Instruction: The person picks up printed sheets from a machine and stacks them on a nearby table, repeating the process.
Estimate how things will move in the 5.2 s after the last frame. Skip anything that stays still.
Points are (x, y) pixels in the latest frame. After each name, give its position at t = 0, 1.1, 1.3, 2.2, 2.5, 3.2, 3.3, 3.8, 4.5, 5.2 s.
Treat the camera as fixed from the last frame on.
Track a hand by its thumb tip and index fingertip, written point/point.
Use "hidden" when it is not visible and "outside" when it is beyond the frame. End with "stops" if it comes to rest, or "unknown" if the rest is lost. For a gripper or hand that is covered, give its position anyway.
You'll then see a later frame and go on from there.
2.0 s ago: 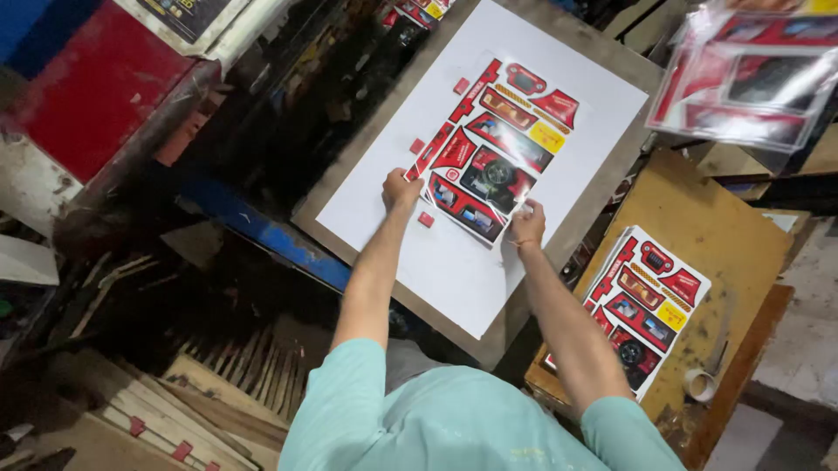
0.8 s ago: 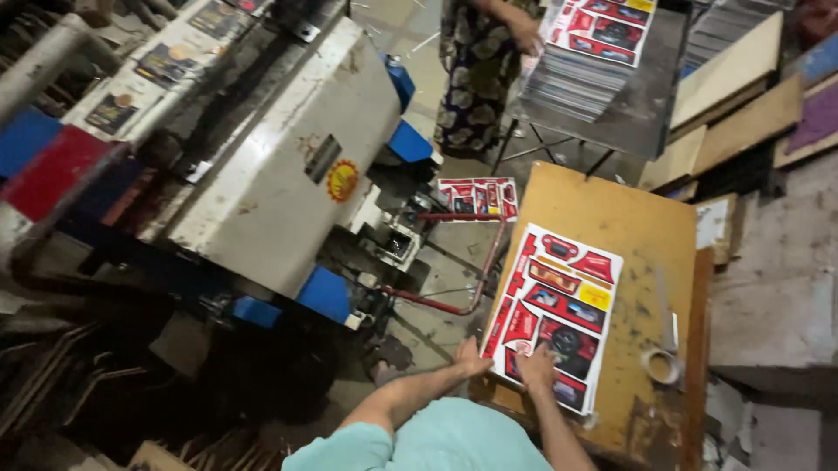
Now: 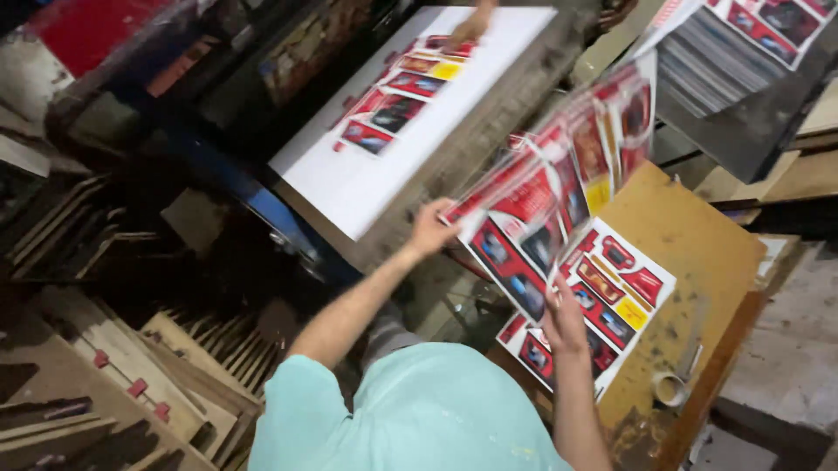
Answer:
red printed sticker sheet: (557, 203) (788, 18) stops
red printed sticker sheet: (602, 307) (602, 307) (607, 325) (592, 260) (485, 110) (436, 100) (780, 16) stops
red printed sticker sheet: hidden hidden hidden (604, 311) (604, 311) (604, 311) (604, 311) (586, 323) (582, 275) (480, 123)
left hand: (462, 225)/(461, 209) (399, 187)/(398, 178) (486, 285)/(487, 275) (546, 279)/(551, 250) (409, 175)/(409, 167) (367, 162)/(358, 157) (371, 154)/(364, 146) (505, 328)/(508, 317) (577, 296)/(576, 280) (405, 147)/(397, 143)
right hand: (545, 287)/(545, 266) (510, 328)/(526, 343) (514, 332)/(525, 340) (571, 325)/(567, 303) (507, 222)/(517, 198) (528, 215)/(533, 211) (543, 253)/(554, 262) (519, 322)/(527, 329) (575, 343)/(569, 317) (479, 188)/(497, 180)

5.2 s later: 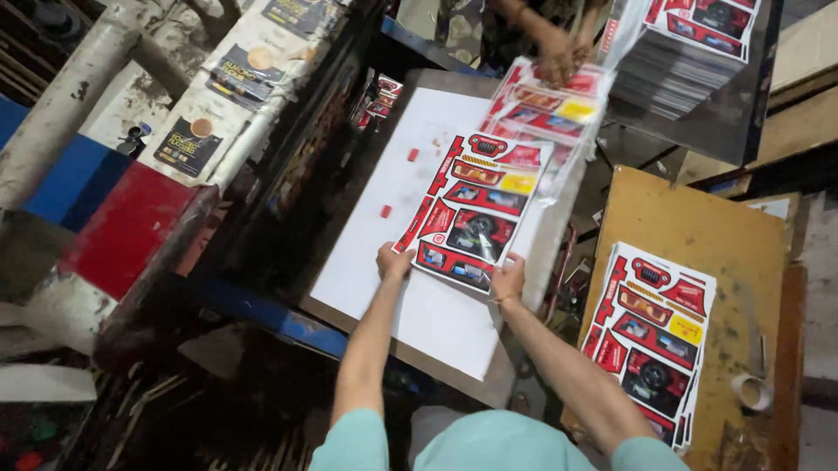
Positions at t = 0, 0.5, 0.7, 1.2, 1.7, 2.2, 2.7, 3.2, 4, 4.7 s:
red printed sticker sheet: (477, 209) (438, 200) (704, 43) stops
red printed sticker sheet: (651, 340) (651, 340) (651, 340) (628, 349) (616, 345) (529, 206) (453, 198) (704, 33) stops
red printed sticker sheet: hidden hidden hidden hidden (629, 331) (629, 331) (629, 331) (622, 335) (601, 334) (530, 201)
left hand: (415, 251)/(405, 248) (370, 251)/(366, 254) (388, 250)/(379, 239) (564, 401)/(554, 383) (625, 373)/(617, 356) (457, 262)/(455, 251) (393, 230)/(384, 230) (398, 252)/(390, 238) (571, 368)/(568, 354) (463, 260)/(461, 250)
right hand: (495, 268)/(508, 255) (522, 263)/(524, 249) (564, 333)/(587, 342) (556, 371)/(572, 372) (634, 395)/(635, 384) (566, 294)/(566, 270) (483, 243)/(490, 233) (555, 334)/(576, 350) (592, 366)/(593, 362) (568, 293)/(566, 269)

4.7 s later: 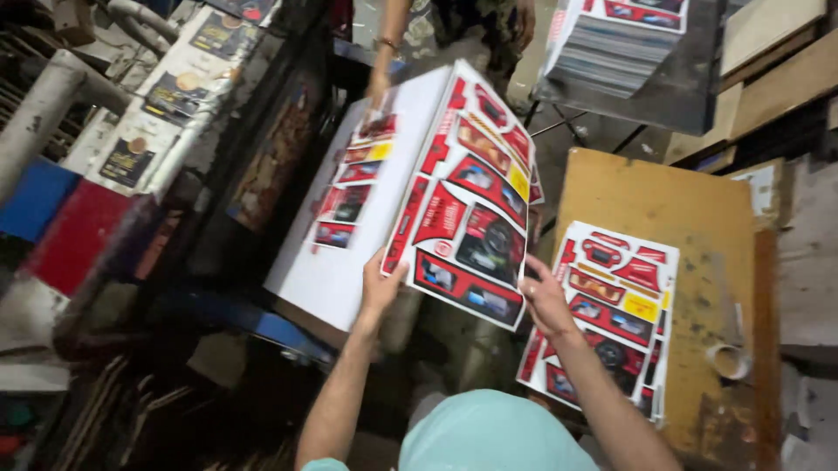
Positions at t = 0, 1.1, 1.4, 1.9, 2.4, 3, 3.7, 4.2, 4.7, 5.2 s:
red printed sticker sheet: (469, 196) (620, 14) stops
red printed sticker sheet: (605, 314) (600, 317) (592, 320) (592, 333) (518, 204) (412, 195) hidden hidden hidden outside
red printed sticker sheet: hidden hidden hidden hidden (600, 319) (600, 319) (599, 323) (591, 319) (586, 273) (417, 178)
left hand: (407, 263)/(405, 253) (386, 273)/(384, 266) (511, 349)/(504, 335) (556, 349)/(552, 335) (444, 268)/(432, 238) (359, 238)/(349, 239) (464, 301)/(461, 292) (550, 357)/(547, 350) (552, 299)/(551, 279) (358, 233)/(352, 233)
right hand: (518, 281)/(516, 257) (524, 338)/(556, 344) (526, 342)/(551, 336) (594, 364)/(612, 358) (555, 292)/(556, 267) (449, 238)/(453, 228) (532, 339)/(562, 333) (561, 333)/(567, 338) (614, 345)/(604, 323) (450, 226)/(456, 213)

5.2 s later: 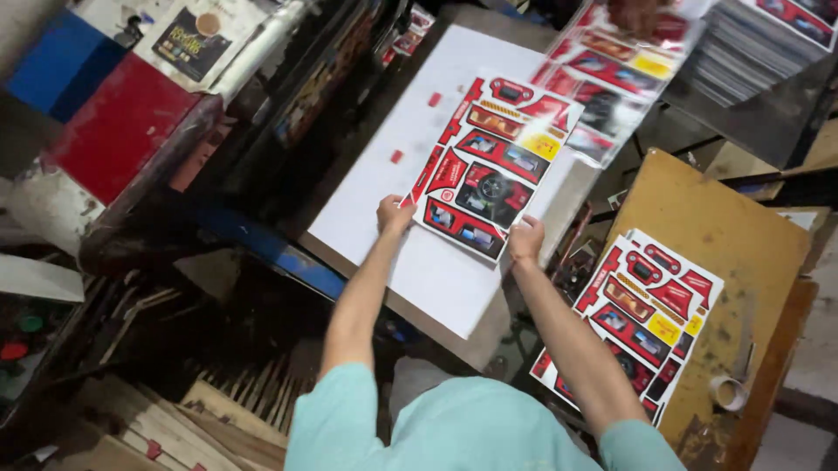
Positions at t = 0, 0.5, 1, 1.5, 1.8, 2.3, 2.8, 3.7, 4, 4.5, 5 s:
red printed sticker sheet: (491, 164) (457, 162) hidden hidden hidden (769, 10) stops
red printed sticker sheet: (628, 334) (628, 334) (624, 334) (594, 330) (596, 344) (552, 189) (468, 175) hidden hidden hidden (805, 1)
red printed sticker sheet: hidden hidden hidden hidden (618, 352) (618, 352) (618, 352) (600, 338) (606, 326) (640, 322) (506, 165)
left hand: (416, 205)/(409, 202) (371, 206)/(360, 202) (517, 318)/(514, 305) (557, 356)/(556, 349) (628, 375)/(632, 345) (468, 243)/(458, 226) (399, 197)/(389, 198) (524, 345)/(522, 339) (533, 327)/(535, 316) (657, 353)/(664, 332) (435, 201)/(422, 193)
right hand: (512, 228)/(521, 215) (555, 242)/(561, 242) (558, 334)/(580, 340) (586, 353)/(597, 351) (612, 392)/(621, 385) (595, 279)/(604, 258) (503, 218)/(506, 208) (563, 367)/(604, 362) (571, 366)/(606, 351) (621, 376)/(621, 372) (526, 221)/(538, 212)

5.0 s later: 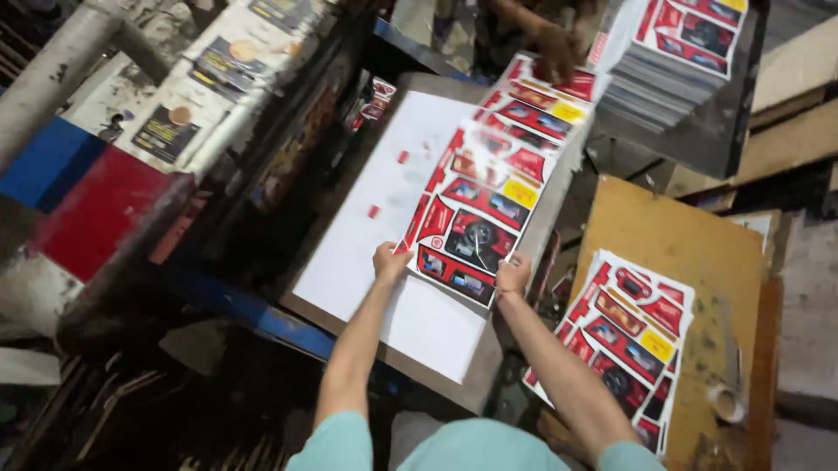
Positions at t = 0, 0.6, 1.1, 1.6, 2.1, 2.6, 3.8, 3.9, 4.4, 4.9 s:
red printed sticker sheet: (478, 209) (418, 187) (523, 137) (622, 89) (716, 45) stops
red printed sticker sheet: (613, 356) (613, 356) (606, 365) (611, 362) (649, 361) (477, 220) hidden hidden hidden (532, 96)
red printed sticker sheet: hidden hidden hidden hidden (626, 378) (626, 378) (628, 375) (631, 379) (637, 347) (482, 196)
left hand: (412, 250)/(399, 244) (369, 238)/(356, 226) (533, 385)/(526, 376) (516, 358)/(514, 355) (634, 368)/(642, 337) (419, 251)/(406, 247) (521, 363)/(511, 352) (522, 358)/(511, 346) (589, 346)/(593, 327) (405, 245)/(392, 241)
right hand: (501, 261)/(512, 251) (515, 275)/(521, 263) (575, 411)/(607, 402) (553, 405)/(580, 388) (635, 393)/(624, 381) (516, 247)/(528, 237) (565, 411)/(595, 398) (570, 415)/(598, 402) (597, 391)/(584, 380) (502, 249)/(514, 237)

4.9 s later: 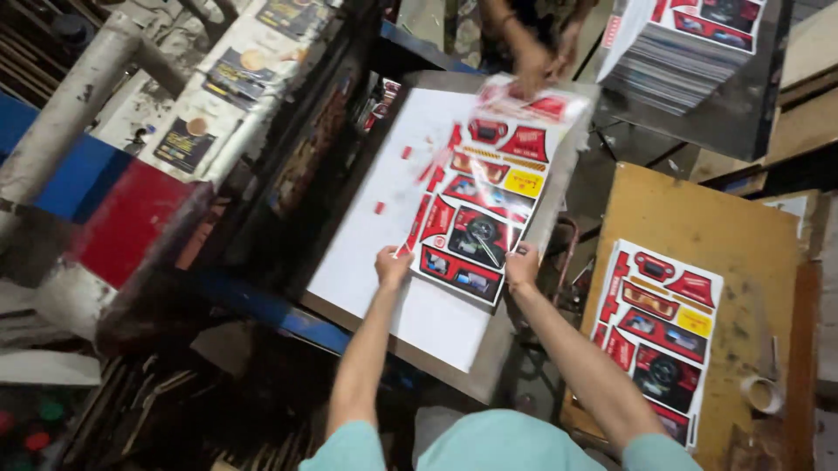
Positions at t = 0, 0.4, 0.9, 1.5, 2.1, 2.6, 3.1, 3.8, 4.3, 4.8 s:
red printed sticker sheet: (482, 203) (448, 207) hidden hidden hidden (551, 119) (551, 119) (551, 119) (551, 119) hidden
red printed sticker sheet: (651, 340) (651, 340) (651, 340) (629, 337) (618, 337) (479, 208) (427, 192) hidden hidden (413, 181)
red printed sticker sheet: hidden hidden hidden hidden hidden (595, 332) (595, 332) (622, 347) (607, 362) (524, 211)
left hand: (411, 253)/(399, 250) (388, 247)/(380, 246) (487, 332)/(485, 309) (563, 379)/(545, 347) (587, 374)/(572, 341) (413, 255)/(405, 253) (349, 250)/(338, 244) (529, 369)/(526, 364) (575, 374)/(572, 368) (446, 274)/(443, 264)
right hand: (506, 251)/(516, 239) (494, 246)/(499, 238) (626, 391)/(658, 392) (588, 409)/(614, 392) (599, 401)/(618, 383) (508, 260)/(520, 251) (482, 247)/(482, 238) (610, 413)/(624, 396) (600, 408)/(614, 391) (553, 292)/(555, 266)

